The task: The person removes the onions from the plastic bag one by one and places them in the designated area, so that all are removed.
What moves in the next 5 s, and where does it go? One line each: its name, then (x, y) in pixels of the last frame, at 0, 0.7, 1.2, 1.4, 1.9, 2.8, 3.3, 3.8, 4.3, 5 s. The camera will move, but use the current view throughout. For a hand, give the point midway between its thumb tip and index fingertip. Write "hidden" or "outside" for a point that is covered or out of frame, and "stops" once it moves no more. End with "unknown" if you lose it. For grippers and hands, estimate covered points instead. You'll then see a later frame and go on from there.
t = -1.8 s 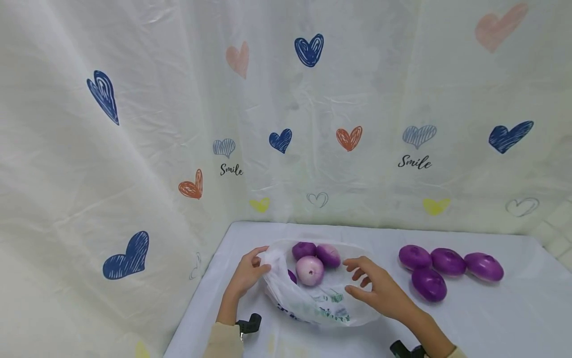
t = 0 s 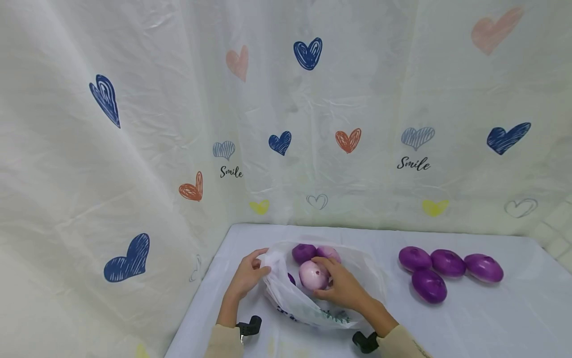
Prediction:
pale pink onion: (314, 275) (342, 273) (370, 274) (379, 273) (412, 271) (460, 277) (468, 280) (468, 284) (466, 286) (465, 288)
right hand: (320, 278) (349, 276) (377, 277) (387, 277) (423, 274) (468, 279) (477, 281) (479, 285) (476, 288) (476, 288)

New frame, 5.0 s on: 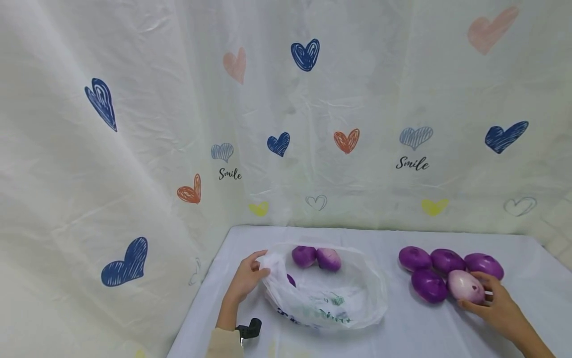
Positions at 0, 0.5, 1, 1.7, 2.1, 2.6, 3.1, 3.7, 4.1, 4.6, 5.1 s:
pink and purple onion: (329, 259) (329, 259) (329, 259) (329, 259) (329, 259) (329, 259) (327, 259) (323, 263) (322, 274) (318, 274) (323, 276)
right hand: (476, 288) (476, 287) (478, 288) (438, 260) (372, 272) (336, 270) (334, 263) (330, 264) (333, 273) (323, 274) (325, 277)

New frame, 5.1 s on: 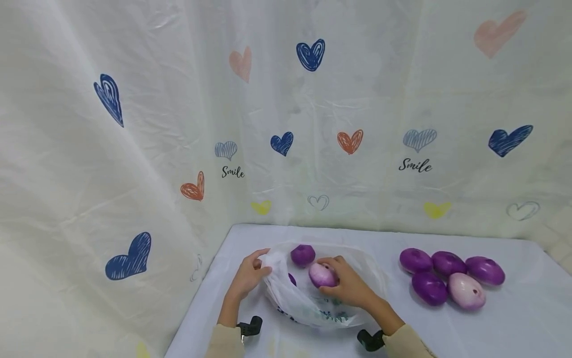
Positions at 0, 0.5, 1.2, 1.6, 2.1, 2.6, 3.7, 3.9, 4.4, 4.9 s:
pink and purple onion: (324, 275) (354, 277) (415, 260) (435, 260) (459, 262) (485, 268) (522, 284) (524, 287) (521, 293) (517, 294)
right hand: (325, 276) (359, 277) (422, 261) (442, 259) (468, 260) (495, 262) (534, 279) (535, 283) (533, 289) (526, 290)

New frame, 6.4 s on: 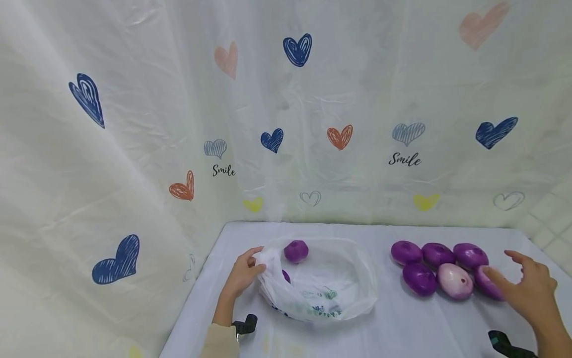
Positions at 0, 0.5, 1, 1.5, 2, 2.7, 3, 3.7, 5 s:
dark purple onion: (296, 251) (296, 251) (296, 251) (296, 251) (296, 251) (294, 250) (296, 251) (316, 267) (398, 276)
right hand: (508, 259) (434, 246) (373, 266) (331, 277) (310, 259) (302, 251) (304, 253) (322, 266) (408, 275)

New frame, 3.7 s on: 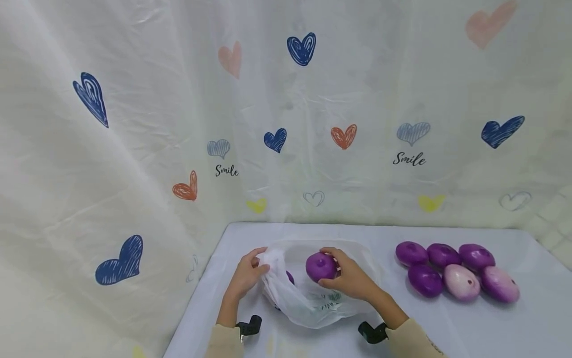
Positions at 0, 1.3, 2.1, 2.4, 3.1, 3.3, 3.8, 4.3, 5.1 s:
dark purple onion: (321, 267) (405, 277) (430, 286) (435, 292) (432, 305) (433, 307) stops
right hand: (327, 267) (415, 277) (440, 287) (445, 290) (440, 303) (441, 305) (448, 308) (449, 309) (444, 286)

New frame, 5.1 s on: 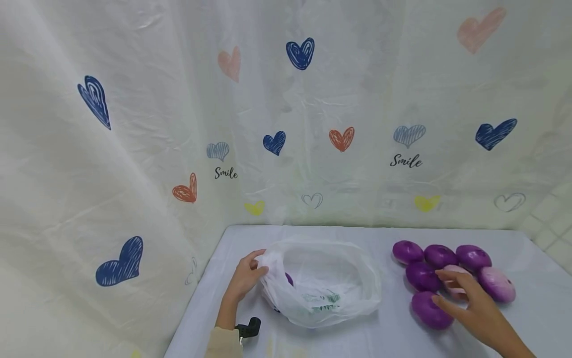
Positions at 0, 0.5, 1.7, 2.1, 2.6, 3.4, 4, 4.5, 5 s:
dark purple onion: (289, 279) (289, 279) (289, 279) (292, 279) (295, 278) (311, 271) (329, 275) (346, 280) (365, 280)
right hand: (442, 286) (371, 273) (293, 283) (290, 284) (296, 283) (321, 273) (339, 275) (357, 281) (376, 282)

